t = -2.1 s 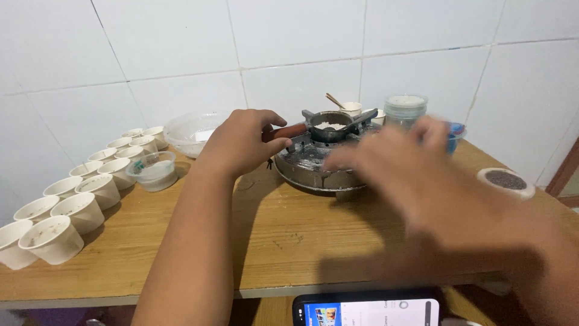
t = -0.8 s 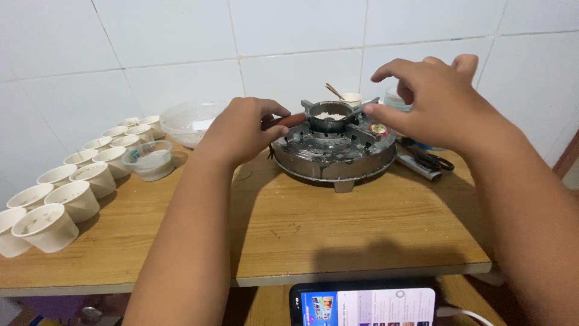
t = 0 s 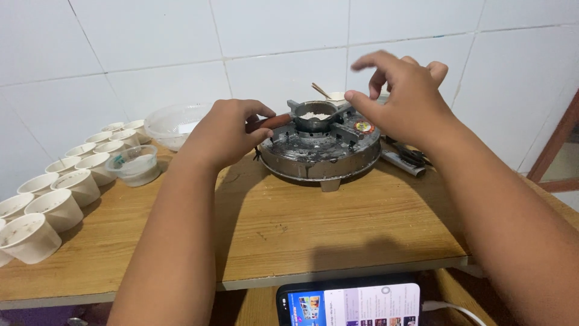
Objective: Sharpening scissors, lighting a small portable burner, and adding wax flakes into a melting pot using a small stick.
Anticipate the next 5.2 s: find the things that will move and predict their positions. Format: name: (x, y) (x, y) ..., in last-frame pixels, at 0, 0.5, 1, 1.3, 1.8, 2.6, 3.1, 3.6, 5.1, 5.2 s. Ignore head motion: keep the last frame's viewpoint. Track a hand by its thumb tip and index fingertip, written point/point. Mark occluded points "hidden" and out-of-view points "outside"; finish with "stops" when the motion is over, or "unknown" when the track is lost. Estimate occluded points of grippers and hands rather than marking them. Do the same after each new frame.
left hand: (267, 132)/(274, 122) (267, 132)/(273, 127) (267, 134)/(272, 128) (268, 135)/(272, 128) (272, 132)/(272, 116) (275, 133)/(272, 120) (274, 132)/(271, 127) (277, 130)/(271, 127) (281, 132)/(279, 125) (282, 131)/(279, 125)
right hand: (349, 94)/(352, 74) (342, 103)/(346, 77) (340, 324)/(292, 263) outside/(289, 244) (329, 99)/(351, 77) (369, 76)/(365, 73) (335, 103)/(334, 104) (328, 95)/(318, 94) (334, 92)/(328, 104) (329, 96)/(324, 102)

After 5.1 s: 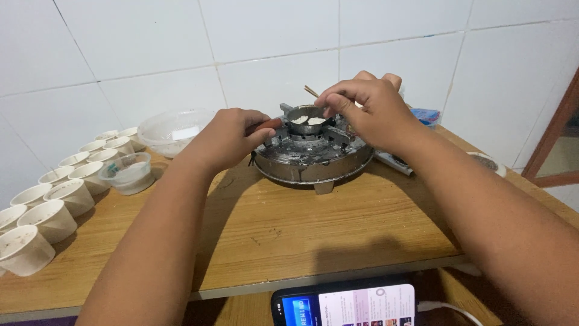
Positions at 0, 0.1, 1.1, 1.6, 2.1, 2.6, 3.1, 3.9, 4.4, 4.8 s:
small metal melting pot with wooden handle: (307, 120) (307, 119) (305, 118) (306, 119) (305, 120) (300, 129) (298, 127) (303, 134) stops
small metal spoon: (327, 116) (328, 115) (326, 113) (322, 116) (324, 117) (323, 123) (315, 119) (318, 115) (326, 116) (322, 106)
round metal portable burner: (313, 155) (313, 155) (313, 155) (313, 155) (312, 155) (308, 166) (309, 164) (311, 171) (316, 171) (316, 172)
left hand: (274, 135)/(272, 128) (275, 133)/(272, 127) (254, 131)/(256, 113) (250, 138)/(254, 144) (258, 142)/(249, 149) (259, 149)/(244, 156) (254, 147)/(241, 157) (255, 152)/(238, 158) (256, 152)/(245, 158) (256, 152)/(246, 158)
right hand: (325, 93)/(319, 105) (319, 97)/(316, 103) (346, 113)/(338, 119) (336, 116)/(336, 124) (343, 117)/(340, 121) (344, 122)/(339, 129) (330, 118)/(325, 121) (324, 115)/(325, 127) (335, 102)/(339, 108) (333, 89)/(338, 98)

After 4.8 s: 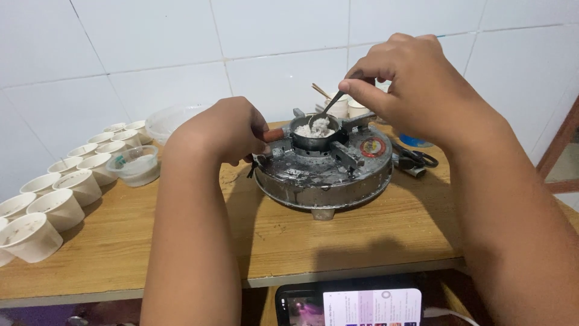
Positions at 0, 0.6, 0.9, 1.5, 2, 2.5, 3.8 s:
small metal melting pot with wooden handle: (314, 131) (314, 120) (315, 116) (314, 132) stops
small metal spoon: (330, 104) (324, 93) (325, 90) (324, 112) (333, 115) (333, 116) (323, 111)
left hand: (263, 149)/(252, 155) (257, 127)/(252, 140) (260, 124)/(249, 135) (263, 149)/(252, 152) (265, 148)/(254, 154) (268, 150)/(257, 155) (265, 153)/(259, 155)
right hand: (343, 87)/(347, 96) (344, 79)/(345, 87) (344, 78)/(345, 86) (333, 102)/(335, 107) (342, 97)/(348, 109) (344, 97)/(381, 120) (340, 90)/(328, 106)

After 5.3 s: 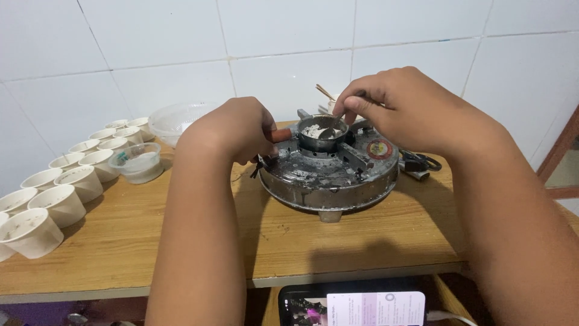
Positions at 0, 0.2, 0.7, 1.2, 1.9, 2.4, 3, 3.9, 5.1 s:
small metal spoon: (337, 122) (330, 127) (335, 124) (337, 121) (334, 118) (336, 111) (333, 109) (334, 108) (322, 126)
right hand: (349, 103)/(335, 121) (345, 106)/(332, 127) (348, 105)/(335, 122) (350, 103)/(334, 119) (345, 97)/(329, 118) (346, 90)/(336, 105) (344, 95)/(333, 96) (345, 91)/(337, 98) (333, 125)/(319, 127)

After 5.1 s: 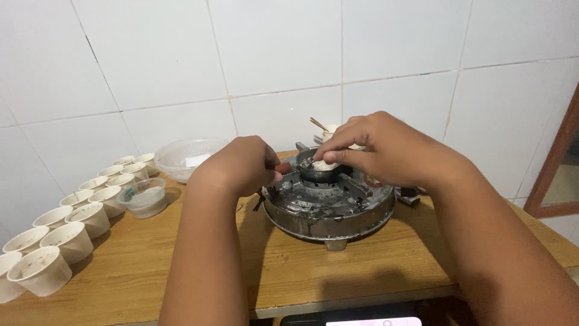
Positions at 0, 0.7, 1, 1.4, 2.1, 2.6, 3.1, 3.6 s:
small metal spoon: (318, 158) (330, 144) (321, 150) (324, 148) (347, 149) (337, 140) (338, 147) (343, 139)
right hand: (328, 157)/(316, 158) (334, 127)/(329, 143) (328, 140)/(318, 146) (332, 140)/(319, 150) (349, 124)/(349, 152) (348, 117)/(338, 133) (350, 128)/(340, 141) (354, 110)/(346, 133)

